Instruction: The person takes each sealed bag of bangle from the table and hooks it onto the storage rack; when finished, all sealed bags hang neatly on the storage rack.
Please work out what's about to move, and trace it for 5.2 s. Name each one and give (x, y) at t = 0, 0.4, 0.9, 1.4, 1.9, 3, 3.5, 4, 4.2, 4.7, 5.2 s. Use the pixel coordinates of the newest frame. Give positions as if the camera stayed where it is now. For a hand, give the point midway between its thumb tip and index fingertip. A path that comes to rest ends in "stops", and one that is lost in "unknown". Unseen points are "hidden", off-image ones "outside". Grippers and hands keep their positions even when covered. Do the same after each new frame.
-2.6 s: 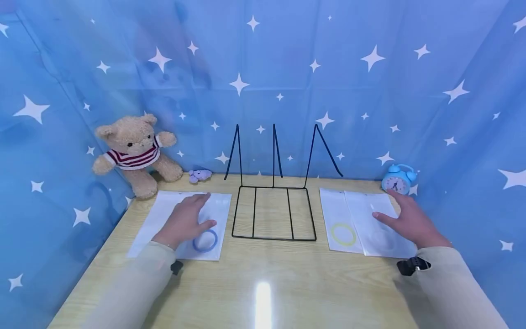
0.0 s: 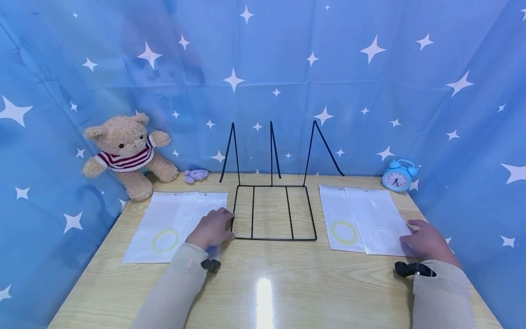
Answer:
sealed bag with white bangle: (379, 220) (381, 221) (380, 221) (380, 219) (376, 211) (370, 198) (370, 199) (367, 205) (366, 206) (358, 205) (354, 204)
right hand: (413, 231) (416, 230) (411, 228) (406, 229) (405, 219) (399, 206) (398, 208) (395, 213) (395, 214) (390, 213) (387, 213)

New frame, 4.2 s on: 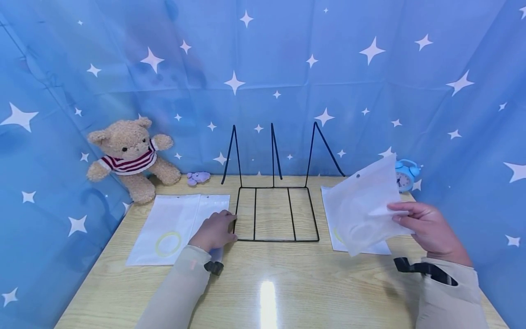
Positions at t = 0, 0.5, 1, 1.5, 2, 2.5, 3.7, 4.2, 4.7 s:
sealed bag with white bangle: (367, 206) (359, 205) (355, 204) (353, 202) (349, 197) (345, 196) (331, 194) stops
right hand: (397, 213) (392, 212) (389, 213) (388, 212) (382, 207) (375, 208) (355, 222) (352, 223) (350, 220)

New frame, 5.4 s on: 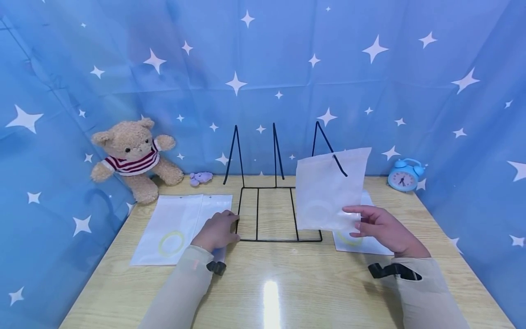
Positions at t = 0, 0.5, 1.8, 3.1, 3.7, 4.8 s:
sealed bag with white bangle: (331, 189) (330, 187) (330, 171) (327, 162) (319, 155) (319, 155)
right hand: (354, 217) (356, 214) (358, 201) (356, 197) (366, 198) (382, 223)

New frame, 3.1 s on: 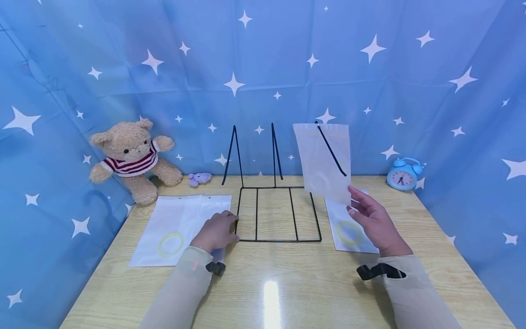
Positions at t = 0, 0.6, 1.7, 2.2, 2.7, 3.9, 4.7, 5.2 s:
sealed bag with white bangle: (325, 162) (315, 154) stops
sealed bag with yellow bangle: (348, 224) (348, 224) (348, 224) (348, 224) (348, 224) (348, 224) (350, 219) (351, 210)
right hand: (355, 197) (365, 197) (381, 222) (381, 228) (380, 232) (380, 232) (376, 230) (380, 217)

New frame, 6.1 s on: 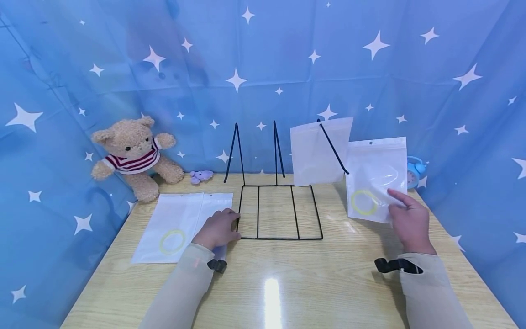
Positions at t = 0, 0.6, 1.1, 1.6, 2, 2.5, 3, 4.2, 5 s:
sealed bag with yellow bangle: (376, 180) (390, 172) (377, 175) (350, 181) (331, 187) (316, 195) (307, 200) (302, 202) (300, 196)
right hand: (399, 197) (408, 195) (396, 193) (379, 197) (364, 203) (350, 208) (346, 214) (341, 217) (336, 213)

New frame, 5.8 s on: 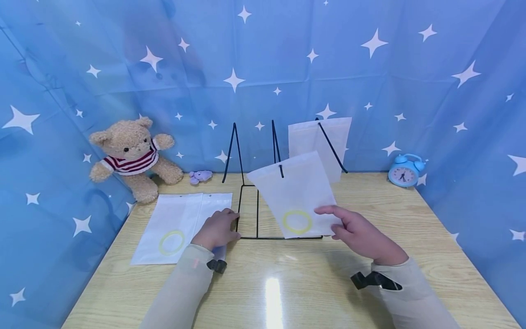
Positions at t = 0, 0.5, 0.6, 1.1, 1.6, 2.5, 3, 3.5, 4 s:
sealed bag with yellow bangle: (297, 195) (295, 190) (294, 189) (292, 185) (289, 181) (283, 168) (281, 161) (278, 157) (278, 157)
right hand: (331, 220) (329, 215) (329, 214) (327, 209) (321, 206) (309, 193) (306, 186) (312, 195) (326, 217)

